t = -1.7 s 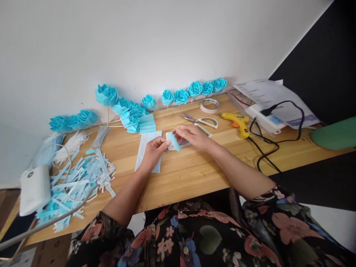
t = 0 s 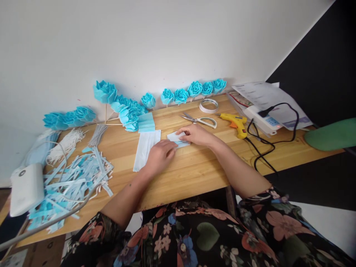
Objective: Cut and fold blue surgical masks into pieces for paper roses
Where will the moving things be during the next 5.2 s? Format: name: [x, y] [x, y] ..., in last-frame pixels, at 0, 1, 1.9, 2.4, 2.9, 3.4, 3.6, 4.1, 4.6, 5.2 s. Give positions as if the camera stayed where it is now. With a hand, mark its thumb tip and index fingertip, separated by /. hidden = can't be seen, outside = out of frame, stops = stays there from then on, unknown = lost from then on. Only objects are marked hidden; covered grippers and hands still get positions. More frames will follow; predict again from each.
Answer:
pleated blue and white mask piece: [146, 122] [146, 122] [146, 122] [146, 122] [146, 122] [146, 120] [151, 111] [181, 123] [178, 126] [173, 136]
left hand: [175, 149]/[178, 147] [178, 154]/[181, 145] [171, 143]/[174, 136] [169, 141]/[173, 137] [159, 135]/[162, 133] [149, 125]/[150, 128] [145, 111]/[146, 114] [169, 132]/[165, 134] [171, 138]/[168, 136] [156, 130]/[163, 132]
right hand: [180, 139]/[176, 135] [187, 126]/[187, 132] [186, 127]/[188, 133] [186, 125]/[185, 128] [176, 142]/[175, 144] [176, 140]/[174, 142] [174, 133]/[171, 137] [182, 118]/[180, 118] [180, 121]/[179, 125] [176, 136]/[173, 132]

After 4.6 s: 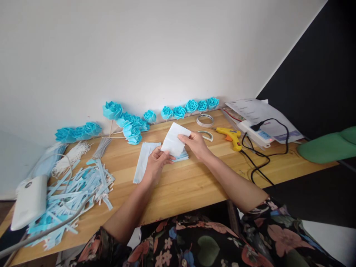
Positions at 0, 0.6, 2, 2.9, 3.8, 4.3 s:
pleated blue and white mask piece: [175, 140] [171, 149] stops
left hand: [170, 151]/[167, 149] [156, 144]/[162, 145] [167, 149]/[165, 153] [169, 150]/[167, 155] [168, 152]/[169, 152] [166, 151]/[165, 151]
right hand: [178, 136]/[177, 138] [174, 149]/[172, 145] [174, 145]/[170, 139] [173, 145]/[169, 142] [171, 151]/[165, 146] [170, 157]/[166, 132]

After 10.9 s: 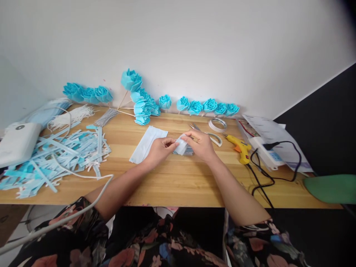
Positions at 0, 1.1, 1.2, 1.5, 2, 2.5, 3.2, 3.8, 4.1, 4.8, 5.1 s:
pleated blue and white mask piece: [181, 145] [178, 147] [179, 146] [178, 138] [175, 136] [177, 137] [181, 141] stops
left hand: [180, 143]/[177, 149] [180, 142]/[178, 144] [179, 141]/[177, 144] [177, 137]/[173, 140] [172, 132]/[170, 134] [175, 134]/[173, 136] [179, 140]/[177, 141] [178, 142]/[175, 147] stops
right hand: [182, 137]/[182, 139] [179, 140]/[178, 140] [179, 141]/[177, 134] [180, 140]/[180, 123] [183, 138]/[180, 123] [182, 139]/[179, 125] [179, 142]/[178, 126] [181, 138]/[181, 138] stops

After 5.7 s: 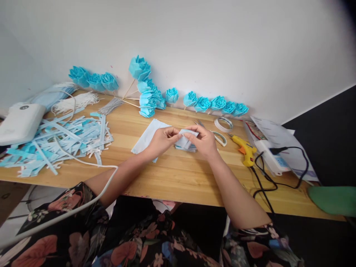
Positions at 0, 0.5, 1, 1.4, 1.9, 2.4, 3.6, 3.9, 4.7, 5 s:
pleated blue and white mask piece: [186, 138] [184, 133] [183, 132] [187, 139] [189, 136] [189, 135] [186, 138] [185, 138] [180, 131] [179, 131]
left hand: [184, 135]/[180, 138] [180, 129]/[176, 132] [180, 130]/[176, 133] [185, 135]/[181, 138] [184, 137]/[179, 142] [185, 138]/[179, 142] [184, 133]/[180, 139] [183, 132]/[181, 137] [178, 126]/[175, 129] [184, 133]/[180, 129]

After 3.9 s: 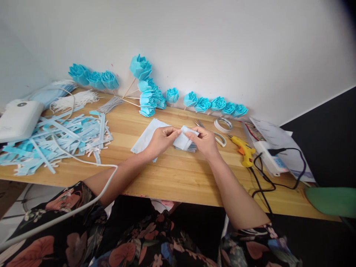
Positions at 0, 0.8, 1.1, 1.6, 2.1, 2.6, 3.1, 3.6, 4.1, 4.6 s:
pleated blue and white mask piece: [185, 138] [181, 131] [179, 131] [170, 121] [167, 119] [166, 118] [161, 113] [162, 115] [170, 122] [168, 119]
white-handled scissors: [211, 134] [211, 134] [211, 134] [209, 136] [206, 134] [201, 130] [195, 141] [193, 140] [189, 138] [187, 135]
left hand: [184, 131]/[181, 137] [179, 125]/[175, 128] [185, 133]/[180, 129] [174, 122]/[172, 120] [169, 120]/[168, 119] [166, 118]/[167, 117] [160, 113]/[161, 114] [163, 114]/[163, 114] [172, 120]/[172, 122] [170, 118]/[170, 119]
right hand: [185, 133]/[186, 136] [186, 133]/[186, 124] [186, 134]/[185, 125] [213, 134]/[215, 128] [206, 135]/[209, 127] [206, 131]/[190, 122] [201, 139]/[185, 143] [197, 140]/[183, 144] [193, 137]/[177, 138] [196, 131]/[175, 136]

